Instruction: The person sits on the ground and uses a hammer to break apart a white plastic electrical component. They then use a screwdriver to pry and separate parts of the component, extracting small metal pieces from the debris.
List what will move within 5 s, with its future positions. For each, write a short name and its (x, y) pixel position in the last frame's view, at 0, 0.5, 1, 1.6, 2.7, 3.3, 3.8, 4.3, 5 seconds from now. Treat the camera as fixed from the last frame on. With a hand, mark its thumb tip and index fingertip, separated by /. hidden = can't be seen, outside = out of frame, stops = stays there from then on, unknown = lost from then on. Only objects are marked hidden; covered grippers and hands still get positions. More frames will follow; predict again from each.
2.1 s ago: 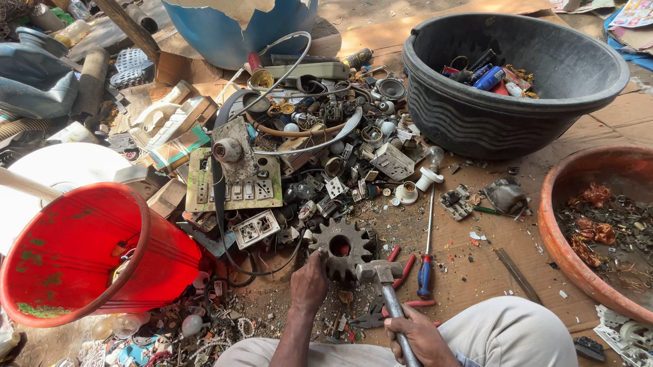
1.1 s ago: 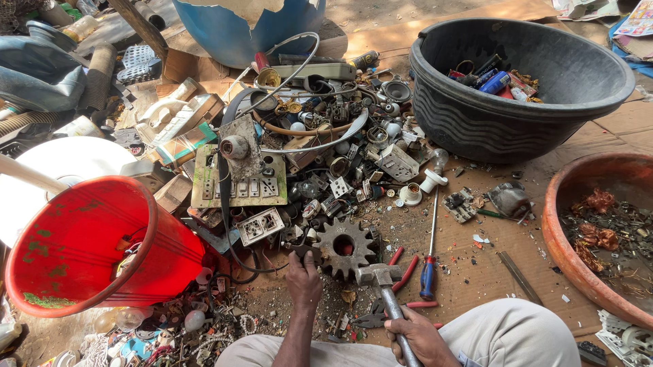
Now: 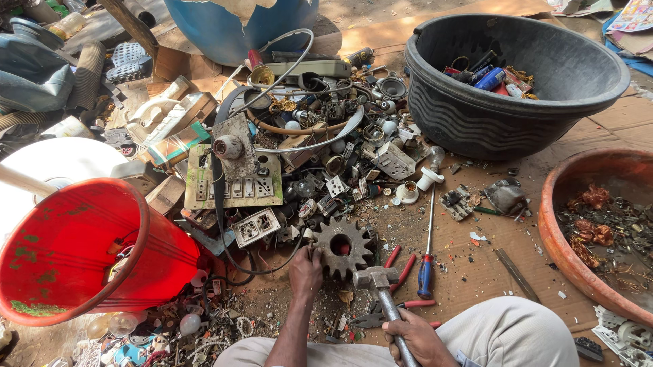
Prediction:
steel hammer: (387, 300) (386, 300) (385, 301) (386, 301) (385, 302) (385, 302) (377, 288) (349, 254) (385, 233)
flat dark metal blade: hidden hidden hidden (304, 254) hidden hidden (285, 264) (281, 249) (283, 252)
left hand: (318, 250)/(318, 258) (316, 254)/(315, 249) (321, 255)/(321, 261) (300, 246)/(306, 245) (321, 247)/(324, 240) (323, 249)/(327, 246) (266, 251)/(263, 247) (265, 243)/(266, 242) (266, 247)/(266, 248)
right hand: (386, 323)/(385, 318) (386, 324)/(385, 319) (385, 325)/(386, 323) (385, 326)/(385, 322) (384, 328)/(384, 324) (385, 327)/(384, 323) (377, 328)/(380, 298) (346, 275)/(356, 263) (371, 263)/(377, 259)

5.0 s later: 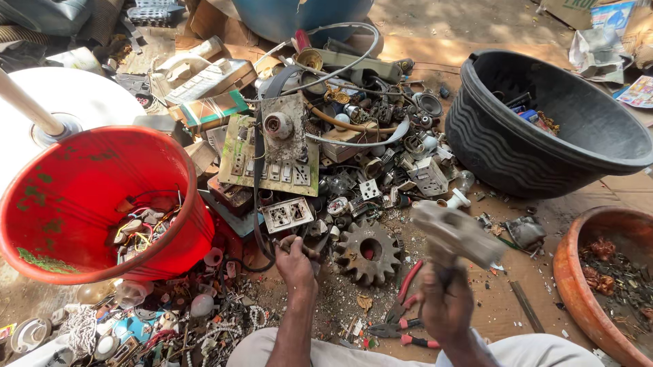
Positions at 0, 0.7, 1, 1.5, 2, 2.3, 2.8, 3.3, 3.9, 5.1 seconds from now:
steel hammer: (447, 250) (491, 295) (376, 259) (396, 265) (383, 264) (387, 263) (384, 265) (371, 276) (389, 274) (389, 274)
flat dark metal blade: (319, 247) (320, 244) (319, 241) (320, 246) (307, 304) stops
left hand: (299, 238)/(297, 239) (311, 243)/(302, 239) (323, 257)/(322, 270) (326, 261)/(324, 258) (354, 262)/(344, 260) (347, 263)/(345, 260) (336, 259)/(337, 257) (332, 265)/(335, 263) (356, 259)/(357, 253) (318, 265)/(322, 256)
right hand: (430, 277)/(430, 273) (424, 291)/(425, 275) (378, 287)/(388, 289) (387, 280)/(394, 273) (377, 278)/(383, 284) (379, 277)/(383, 285) (379, 279)/(385, 285) (374, 289)/(386, 288) (386, 278)/(382, 286) (383, 288)/(396, 285)

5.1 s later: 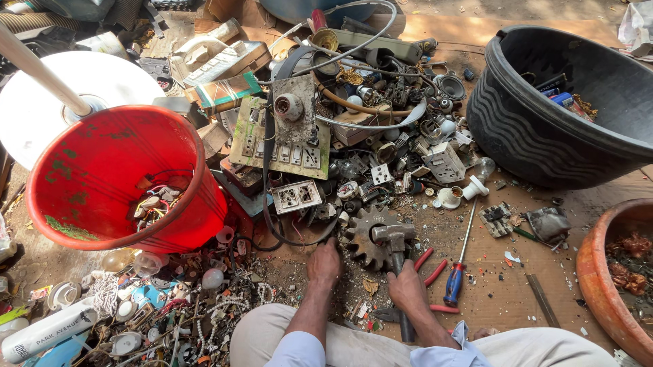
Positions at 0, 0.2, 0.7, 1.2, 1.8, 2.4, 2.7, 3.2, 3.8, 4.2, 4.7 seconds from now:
left hand: (327, 248)/(332, 239) (333, 253)/(332, 240) (335, 247)/(337, 255) (326, 249)/(329, 247) (334, 251)/(333, 250) (298, 235)/(299, 229) (286, 245)/(291, 242) (288, 236)/(291, 217) (267, 227)/(278, 209) (235, 228)/(262, 211) (235, 228)/(262, 212)
right hand: (390, 273)/(404, 271) (388, 274)/(402, 271) (388, 274)/(403, 270) (387, 273)/(402, 270) (387, 274)/(402, 269) (385, 274)/(399, 269) (385, 272)/(404, 259) (346, 296)/(347, 266) (343, 283)/(349, 256) (337, 269)/(337, 250) (339, 284)/(336, 268)

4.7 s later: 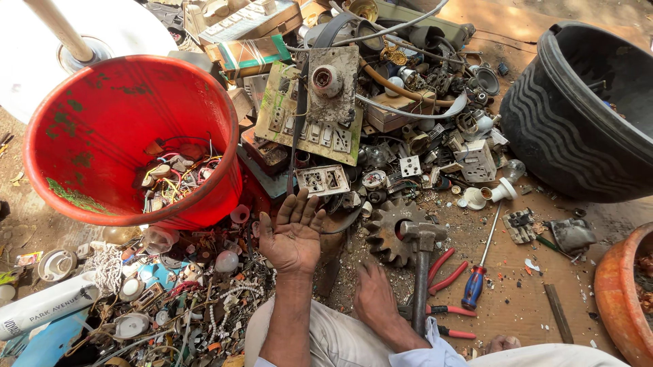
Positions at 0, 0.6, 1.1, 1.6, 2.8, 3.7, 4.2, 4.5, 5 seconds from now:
small metal scrap piece: hidden hidden hidden hidden hidden hidden hidden (375, 250) (419, 287)
left hand: (261, 213)/(292, 198) (266, 210)/(299, 196) (349, 242)/(398, 240) (248, 229)/(253, 227) (295, 253)/(279, 245) (340, 251)/(343, 242) (357, 256)/(347, 259) (380, 252)/(381, 255) (417, 286)/(422, 290)
right hand: (361, 279)/(358, 261) (368, 284)/(368, 273) (399, 260)/(374, 254) (472, 293)/(461, 287) (476, 318)/(472, 297) (473, 319)/(467, 299) (471, 321)/(467, 300) (461, 313)/(453, 297) (427, 296)/(420, 287)

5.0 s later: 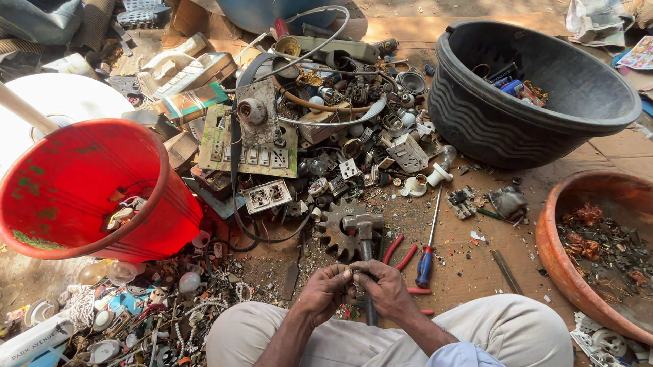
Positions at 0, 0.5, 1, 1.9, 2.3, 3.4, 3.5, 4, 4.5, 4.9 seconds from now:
round white plastic electrical component: (318, 187) (318, 187) (318, 187) (318, 187) (318, 187) (318, 187) (318, 187) (318, 187) (315, 175) (323, 224)
left hand: (347, 269)/(353, 272) (345, 264)/(350, 269) (324, 254)/(328, 259) (305, 236)/(301, 249) (311, 235)/(303, 230) (315, 239)/(312, 237) (314, 238)/(314, 238) (316, 237)/(315, 239) (315, 235)/(315, 238) (326, 237)/(309, 209)
right hand: (356, 276)/(351, 270) (357, 268)/(352, 270) (366, 262)/(361, 266) (366, 256)/(373, 246) (364, 185)/(367, 181) (279, 237)/(280, 228) (315, 202)/(316, 198) (354, 175)/(350, 166) (307, 185)/(312, 171) (332, 228)/(323, 222)

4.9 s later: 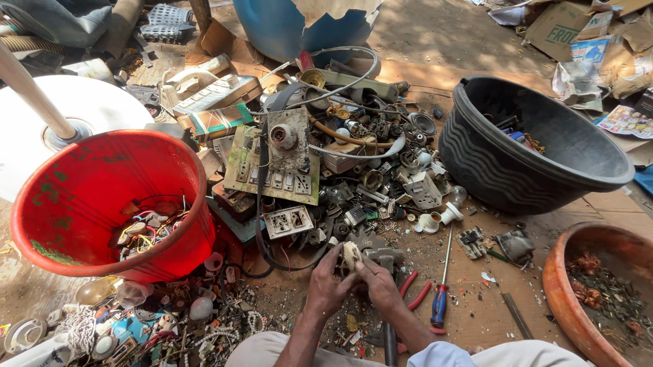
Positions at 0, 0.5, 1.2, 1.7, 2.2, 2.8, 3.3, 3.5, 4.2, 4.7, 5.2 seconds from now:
steel hammer: (388, 285) (387, 289) (389, 287) (400, 300) (408, 305) stops
round white plastic electrical component: (350, 256) (349, 262) (354, 266) (334, 259) (371, 296) (403, 283) (380, 287) (379, 290) (375, 297) (359, 324) (367, 325)
left hand: (356, 271)/(339, 240) (355, 280)/(338, 250) (357, 275)/(348, 252) (338, 266)/(330, 249) (370, 308)/(373, 286) (325, 302)/(327, 303) (368, 297)/(366, 287) (365, 296)/(365, 288) (360, 294)/(364, 285) (347, 276)/(346, 271) (307, 260)/(310, 264)
right hand: (360, 262)/(349, 253) (383, 290)/(374, 303) (381, 301)/(386, 295) (381, 303)/(383, 308) (378, 290)/(373, 284) (404, 279)/(402, 271) (385, 291)/(383, 274) (382, 294)/(381, 279) (372, 303)/(362, 295) (348, 331)/(344, 310) (364, 334)/(359, 321)

